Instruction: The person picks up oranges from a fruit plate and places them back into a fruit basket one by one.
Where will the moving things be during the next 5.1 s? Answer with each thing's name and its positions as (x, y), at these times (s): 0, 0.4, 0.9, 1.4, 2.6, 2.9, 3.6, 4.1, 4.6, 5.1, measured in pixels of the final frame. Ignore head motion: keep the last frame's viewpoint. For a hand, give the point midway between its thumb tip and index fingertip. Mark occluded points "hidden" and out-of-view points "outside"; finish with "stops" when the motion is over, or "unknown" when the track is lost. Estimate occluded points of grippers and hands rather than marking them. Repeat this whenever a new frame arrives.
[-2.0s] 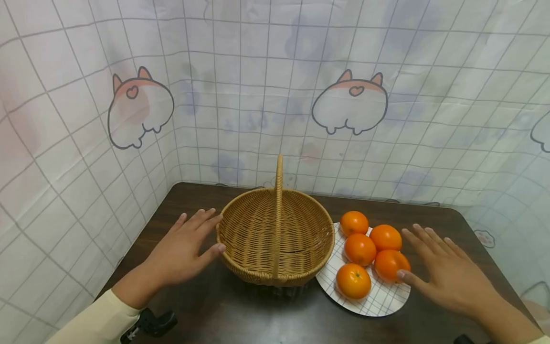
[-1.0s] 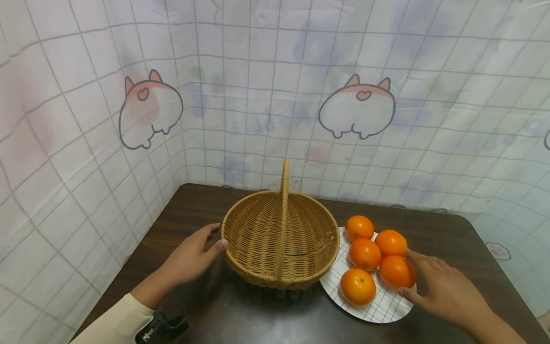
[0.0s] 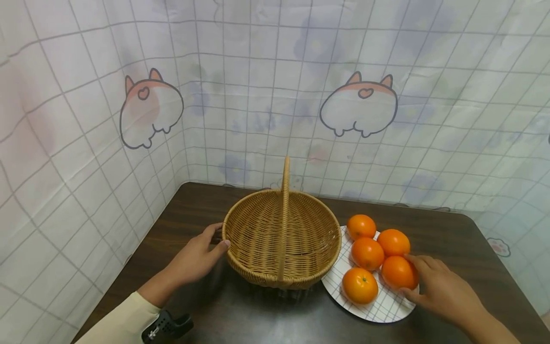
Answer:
orange: (399, 272) (399, 274) (401, 270) (402, 259) (382, 239) (375, 236) (363, 231) (353, 230) (344, 229) (337, 231)
right hand: (395, 271) (395, 272) (396, 267) (396, 255) (378, 235) (373, 232) (362, 226) (352, 225) (342, 224) (336, 223)

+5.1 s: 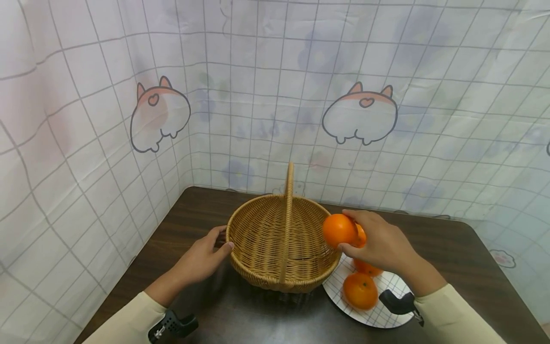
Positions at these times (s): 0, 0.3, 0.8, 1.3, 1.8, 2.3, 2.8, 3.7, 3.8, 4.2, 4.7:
orange: (339, 231) (326, 235) (287, 251) stops
right hand: (337, 227) (337, 227) (340, 232) (347, 240) (355, 251) (357, 264) (361, 273) (359, 285) stops

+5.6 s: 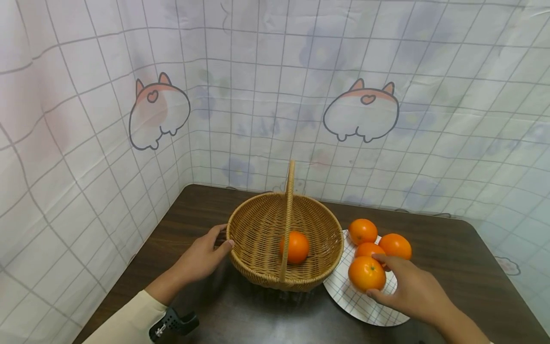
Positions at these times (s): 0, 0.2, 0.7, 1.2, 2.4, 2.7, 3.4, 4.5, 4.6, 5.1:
orange: (366, 274) (368, 268) (367, 256) (364, 248) (349, 235) (344, 233) (287, 258) stops
right hand: (365, 272) (365, 265) (365, 253) (364, 245) (349, 232) (344, 230) (336, 231) (358, 244) (359, 245) (364, 250)

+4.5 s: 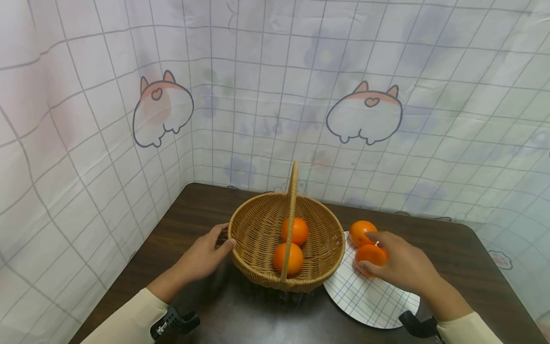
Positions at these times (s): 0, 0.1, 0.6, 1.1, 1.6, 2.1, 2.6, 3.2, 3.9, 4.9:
orange: (370, 260) (370, 260) (370, 260) (370, 260) (370, 260) (370, 260) (365, 263) (363, 264) (361, 266) (363, 249)
right hand: (359, 246) (361, 247) (366, 252) (369, 255) (370, 257) (369, 257) (363, 260) (360, 261) (357, 261) (362, 244)

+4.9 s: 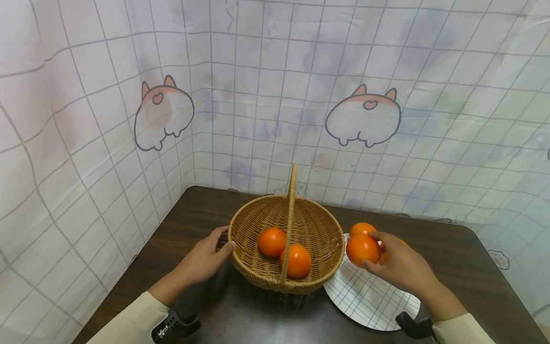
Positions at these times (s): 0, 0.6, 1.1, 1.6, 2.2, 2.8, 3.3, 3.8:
orange: (363, 250) (362, 240) (361, 235) (356, 231) (349, 228) (341, 228) (336, 229) (334, 230)
right hand: (362, 246) (362, 237) (360, 232) (355, 228) (348, 225) (341, 224) (336, 225) (334, 226)

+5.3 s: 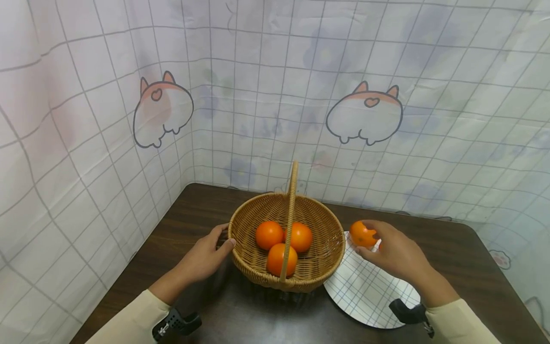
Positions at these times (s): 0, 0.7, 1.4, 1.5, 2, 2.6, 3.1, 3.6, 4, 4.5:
right hand: (355, 233) (368, 236) (377, 238) (377, 238) (383, 240) (388, 242) stops

